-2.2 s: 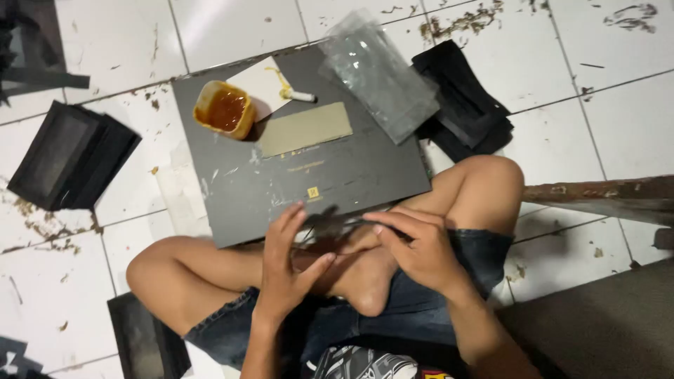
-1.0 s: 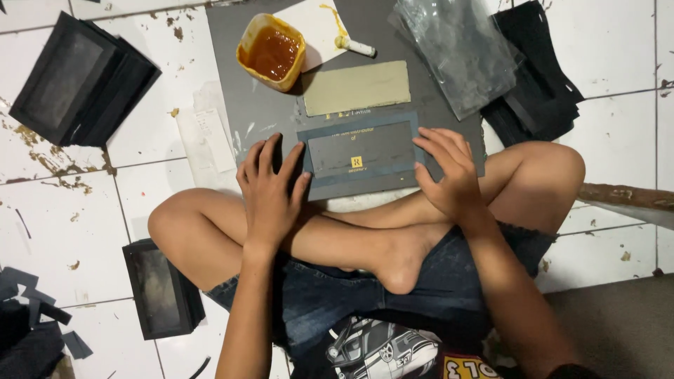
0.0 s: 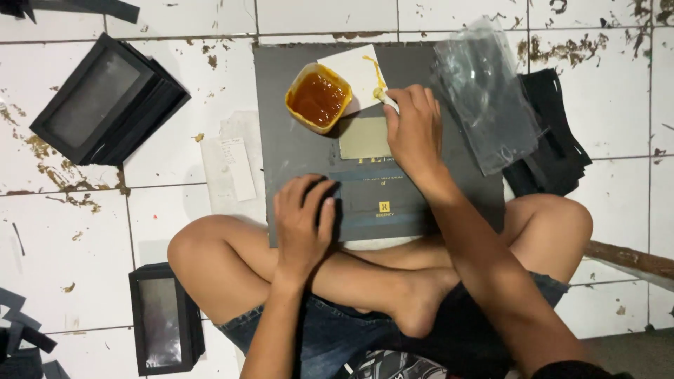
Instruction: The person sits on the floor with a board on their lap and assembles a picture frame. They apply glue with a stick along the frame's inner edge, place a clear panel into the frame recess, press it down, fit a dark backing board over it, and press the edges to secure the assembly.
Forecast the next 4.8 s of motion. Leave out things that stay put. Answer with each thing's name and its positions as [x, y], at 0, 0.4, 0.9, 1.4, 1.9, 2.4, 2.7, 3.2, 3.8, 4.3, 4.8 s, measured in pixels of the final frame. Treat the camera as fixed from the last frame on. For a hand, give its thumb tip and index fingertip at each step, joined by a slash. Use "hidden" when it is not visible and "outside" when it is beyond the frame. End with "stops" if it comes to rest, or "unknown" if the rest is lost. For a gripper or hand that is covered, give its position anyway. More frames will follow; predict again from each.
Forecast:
white glue applicator stick: [389, 100] [404, 106] [423, 105] [346, 104] [351, 108] [350, 113] [367, 129] [484, 196] [469, 169] [432, 170] [398, 175]
left hand: [333, 199]/[335, 182] [357, 182]/[360, 163] [315, 155]/[314, 140] [338, 147]/[290, 107] [335, 142]/[289, 107] [328, 140]/[293, 109] [326, 142]/[294, 111] [319, 153]/[295, 123] [351, 211]/[348, 189] [348, 210]/[344, 189] [344, 212]/[340, 190]
right hand: [385, 109]/[389, 98] [412, 110]/[400, 105] [413, 116]/[422, 98] [334, 108]/[329, 94] [336, 97]/[340, 94] [333, 106]/[339, 102] [352, 125]/[355, 126] [498, 186]/[493, 183] [475, 171]/[475, 168] [435, 172]/[434, 169] [394, 177]/[393, 175]

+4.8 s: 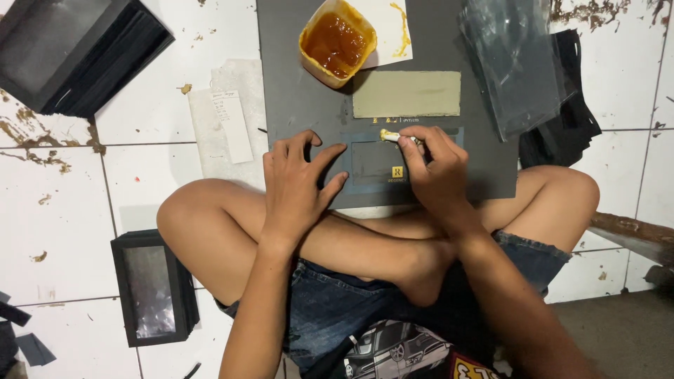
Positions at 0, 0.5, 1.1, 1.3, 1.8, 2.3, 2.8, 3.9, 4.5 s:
white glue applicator stick: [399, 138] [365, 139] [360, 143] [359, 144] [359, 150] [364, 190] [363, 178] [361, 33] [377, 147]
left hand: [345, 175]/[342, 150] [341, 174]/[339, 149] [336, 131]/[328, 123] [340, 128]/[332, 122] [340, 130]/[332, 120] [339, 130]/[332, 121] [339, 130]/[333, 120] stops
right hand: [402, 138]/[401, 136] [366, 138]/[364, 137] [359, 144]/[360, 142] [360, 145]/[360, 144] [360, 151]/[358, 150] [368, 187]/[368, 188] [360, 178]/[363, 178] [361, 23]/[367, 27] [387, 137]/[383, 137]

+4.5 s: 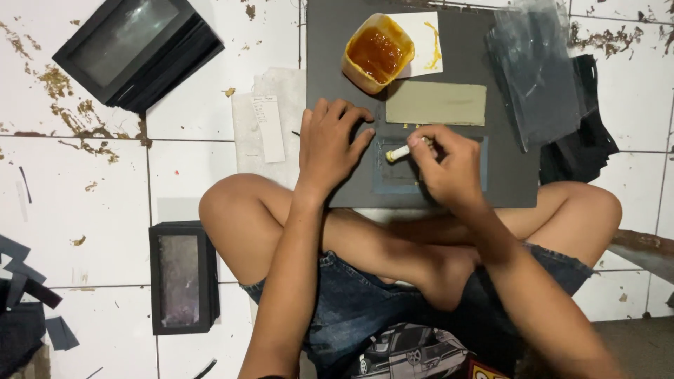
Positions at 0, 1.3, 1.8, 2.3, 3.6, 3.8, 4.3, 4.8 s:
white glue applicator stick: [404, 151] [396, 186] [402, 194] [451, 141] [483, 117] [537, 145] [503, 170] [512, 150]
left hand: [371, 131]/[367, 122] [372, 136]/[366, 125] [373, 134]/[365, 125] [372, 133]/[368, 124] [362, 123]/[363, 121] [366, 131]/[368, 121] [495, 130]/[488, 127] [474, 140]/[470, 131]
right hand: [414, 142]/[411, 142] [401, 180]/[401, 183] [407, 189]/[407, 193] [459, 148]/[461, 135] [501, 109]/[497, 107] [560, 149]/[554, 141] [506, 172]/[508, 167] [510, 150]/[510, 144]

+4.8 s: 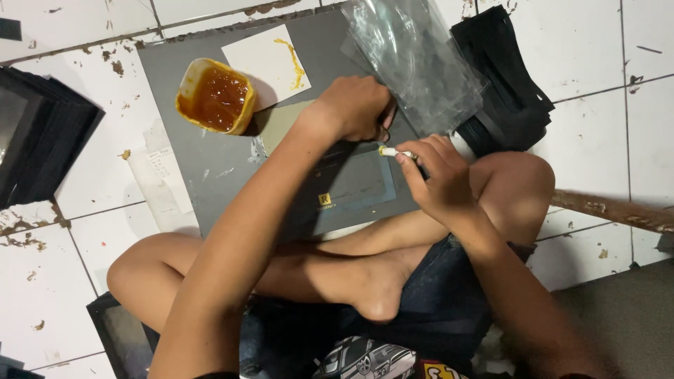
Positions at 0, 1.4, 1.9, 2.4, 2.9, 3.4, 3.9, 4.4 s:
white glue applicator stick: [399, 153] [397, 167] [394, 175] [399, 203] [335, 182] [170, 114] [341, 166] [403, 191]
left hand: [382, 138]/[376, 128] [373, 131]/[377, 121] [373, 131]/[378, 119] [372, 131]/[376, 119] [226, 192]/[226, 190] [207, 192]/[206, 195] [219, 190]/[217, 187] [278, 220]/[262, 191]
right hand: [398, 153]/[395, 147] [400, 164]/[399, 163] [398, 173]/[397, 171] [411, 199]/[409, 197] [360, 186]/[359, 167] [190, 96]/[193, 92] [368, 153]/[365, 150] [417, 187]/[414, 182]

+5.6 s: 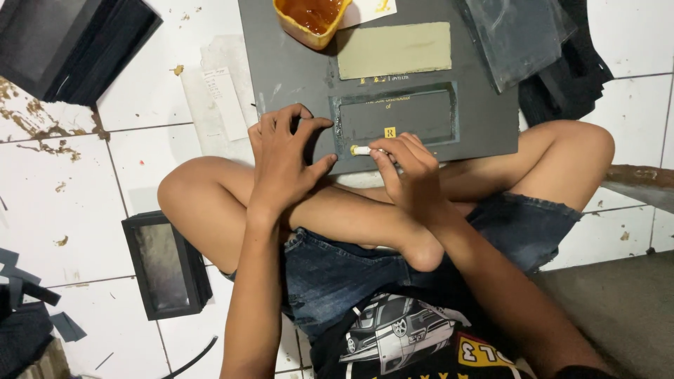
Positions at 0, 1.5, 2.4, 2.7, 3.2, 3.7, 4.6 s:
white glue applicator stick: [369, 151] [419, 36] [411, 19] stops
left hand: [335, 160]/[330, 125] [323, 135]/[322, 121] [471, 38]/[468, 10] outside outside [478, 13]/outside [520, 19]/[535, 17]
right hand: [372, 149]/[369, 147] [428, 51]/[434, 33] [536, 74]/[589, 39] [543, 64]/[592, 33] [552, 65]/[592, 32] [546, 68]/[589, 34] [586, 80]/[590, 71]

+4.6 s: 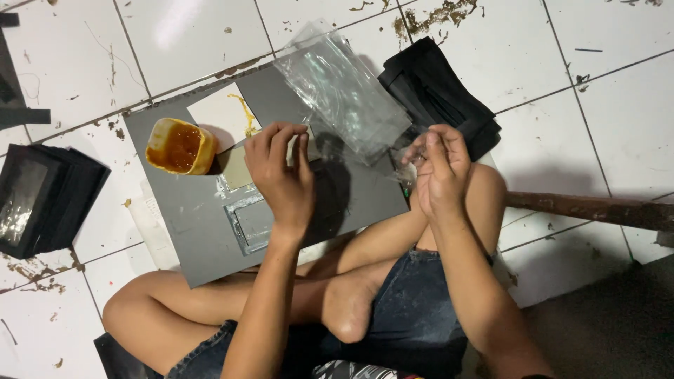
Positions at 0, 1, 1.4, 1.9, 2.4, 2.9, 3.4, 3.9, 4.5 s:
clear plastic panel: [363, 147] [340, 114] [424, 119] [477, 231] [317, 243] [296, 223] [292, 208] stops
left hand: [305, 130]/[308, 130] [312, 110]/[321, 101] [324, 100]/[329, 91] [352, 158]/[349, 139] [258, 243]/[257, 237] [234, 233]/[231, 220] [237, 223]/[235, 211] [244, 222]/[242, 211] [243, 222]/[240, 213]
right hand: [432, 137]/[434, 128] [350, 106]/[362, 113] [462, 134]/[456, 139] [517, 238]/[505, 215] [387, 232]/[395, 232] [351, 195]/[353, 184] [345, 180]/[339, 177] [351, 177]/[345, 165] [350, 178]/[346, 166]

